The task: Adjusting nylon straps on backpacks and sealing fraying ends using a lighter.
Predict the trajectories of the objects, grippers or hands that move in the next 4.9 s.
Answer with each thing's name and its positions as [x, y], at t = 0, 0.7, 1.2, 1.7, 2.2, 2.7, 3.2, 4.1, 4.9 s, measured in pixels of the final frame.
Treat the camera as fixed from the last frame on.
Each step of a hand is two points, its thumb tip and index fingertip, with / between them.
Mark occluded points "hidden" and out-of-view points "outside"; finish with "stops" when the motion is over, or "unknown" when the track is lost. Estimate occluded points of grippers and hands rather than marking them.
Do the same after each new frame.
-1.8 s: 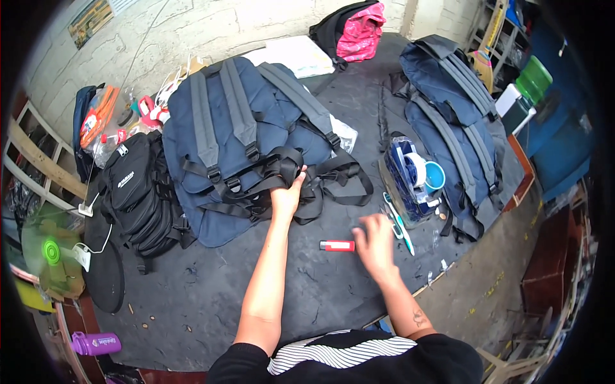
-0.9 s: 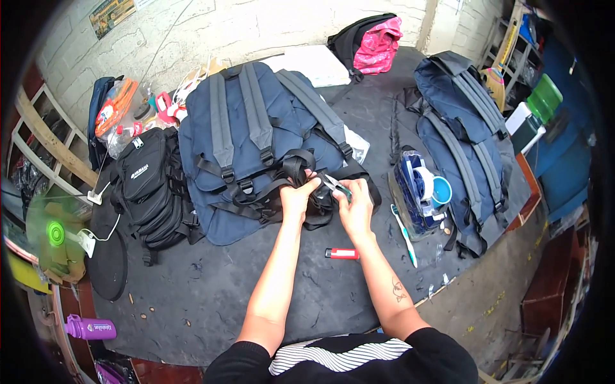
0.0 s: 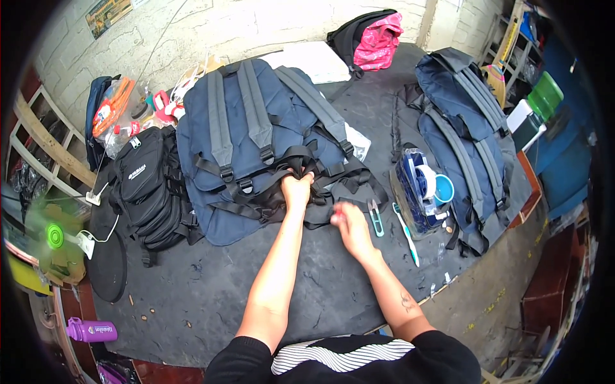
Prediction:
red lighter: [334, 220] [323, 182] [326, 182] [318, 181] [319, 182] [324, 182] [325, 182] [317, 182] [317, 179]
right hand: [331, 223]/[335, 212] [317, 179]/[326, 176] [316, 173]/[327, 173] [312, 176]/[323, 174] [312, 177]/[322, 176] [313, 174]/[325, 176] [318, 178]/[328, 176] [310, 177]/[322, 176] [327, 165]/[324, 170]

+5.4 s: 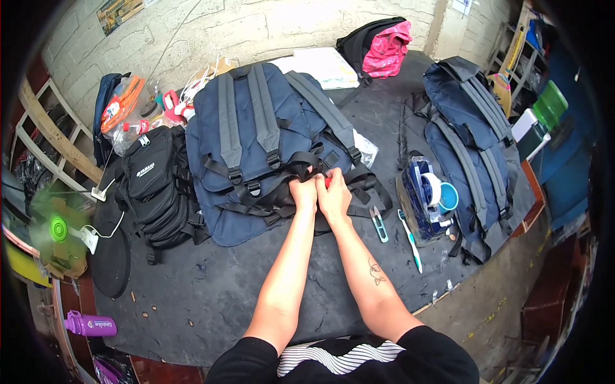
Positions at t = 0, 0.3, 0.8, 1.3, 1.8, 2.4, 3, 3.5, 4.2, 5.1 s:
red lighter: [328, 181] [325, 177] [323, 174] [326, 187] [321, 185] [321, 188] [331, 194] [331, 192] [331, 189] [332, 179]
left hand: [316, 172]/[312, 167] [314, 168]/[314, 168] [312, 169]/[311, 167] [305, 182]/[300, 169] [304, 181]/[299, 173] [307, 180]/[305, 171] [313, 176]/[312, 173] [320, 180]/[319, 180] [313, 172]/[312, 174] [319, 175]/[316, 173]
right hand: [321, 176]/[331, 176] [318, 173]/[331, 172] [316, 172]/[328, 167] [317, 184]/[329, 179] [315, 184]/[326, 178] [315, 187]/[327, 183] [324, 189]/[335, 187] [329, 179]/[332, 182] [322, 184]/[334, 182] [327, 174]/[340, 174]

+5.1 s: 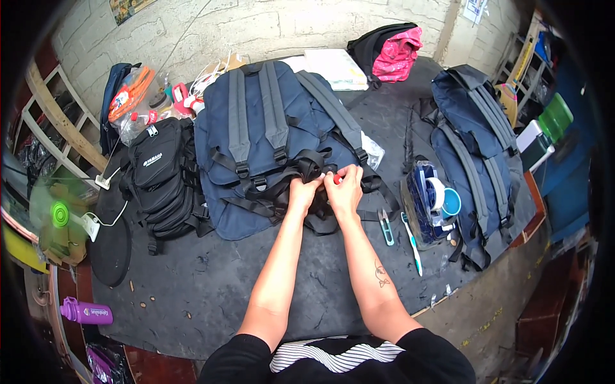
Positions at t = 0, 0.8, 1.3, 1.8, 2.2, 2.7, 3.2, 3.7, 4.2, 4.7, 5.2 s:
left hand: [324, 174]/[321, 172] [315, 168]/[314, 162] [315, 169]/[312, 168] [323, 179]/[321, 176] [318, 173]/[315, 174] [320, 176]/[316, 176] [321, 179]/[316, 174] [312, 174]/[315, 176] stops
right hand: [332, 173]/[345, 174] [330, 177]/[334, 176] [322, 182]/[329, 180] [331, 164]/[331, 172] [325, 178]/[337, 176] [327, 179]/[341, 172] [326, 180]/[341, 171] [336, 165]/[344, 165] [327, 177]/[342, 171] stops

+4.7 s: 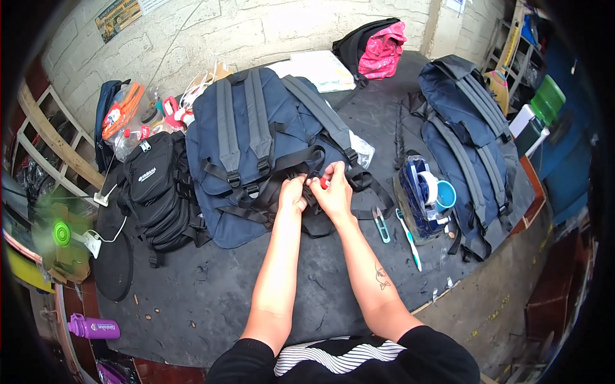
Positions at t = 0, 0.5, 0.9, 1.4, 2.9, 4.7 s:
right hand: [316, 179]/[332, 171] [317, 180]/[333, 173] [329, 175]/[342, 171] [315, 188]/[319, 188] [321, 185]/[333, 178] [324, 186]/[336, 185]

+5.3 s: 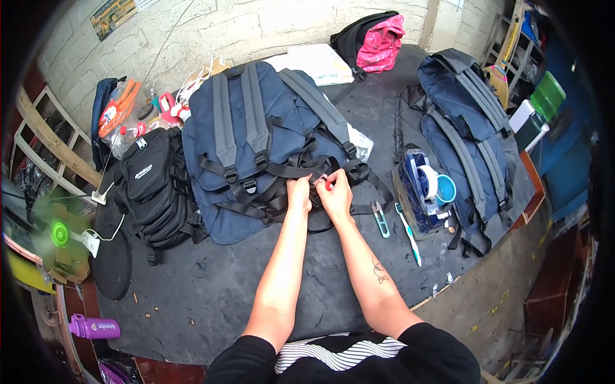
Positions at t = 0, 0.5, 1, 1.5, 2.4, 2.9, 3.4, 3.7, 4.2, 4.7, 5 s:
bunch of black nylon straps: [306, 173] [306, 173] [304, 173] [308, 173] [304, 174] [300, 175] [295, 180] [298, 177] [295, 176] [299, 176] [300, 177]
left hand: [311, 170]/[312, 166] [311, 173]/[310, 171] [311, 173]/[308, 171] [313, 173]/[311, 171] [307, 175]/[309, 173] [306, 175]/[308, 174] [300, 178]/[304, 182] [298, 174]/[307, 183] [305, 182]/[300, 182] stops
right hand: [322, 181]/[334, 180] [321, 183]/[334, 181] [320, 184]/[335, 178] [322, 175]/[334, 169] [319, 185]/[333, 179] [318, 186]/[331, 177] [310, 187]/[315, 186] [303, 195]/[310, 192] [312, 180]/[318, 178] [314, 185]/[333, 155] [314, 184]/[334, 154]

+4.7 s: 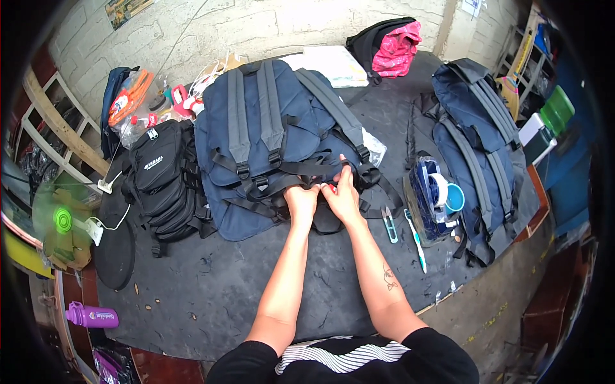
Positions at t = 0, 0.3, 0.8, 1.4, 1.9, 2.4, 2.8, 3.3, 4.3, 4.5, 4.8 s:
left hand: [316, 183]/[307, 177] [319, 185]/[311, 178] [314, 174]/[312, 175] [310, 175]/[312, 176] [320, 187]/[311, 178] [321, 186]/[311, 179] [322, 187]/[315, 177] [304, 169]/[312, 172] [320, 184]/[316, 182] [320, 184]/[317, 182] [313, 179]/[316, 182]
right hand: [325, 186]/[345, 157] [325, 186]/[347, 157] [329, 183]/[341, 166] [332, 181]/[342, 166] [329, 187]/[340, 165] [328, 188]/[342, 170] [333, 188]/[346, 173] [315, 199]/[322, 201] [326, 187]/[333, 183] [327, 188]/[337, 181] [327, 193]/[324, 192]

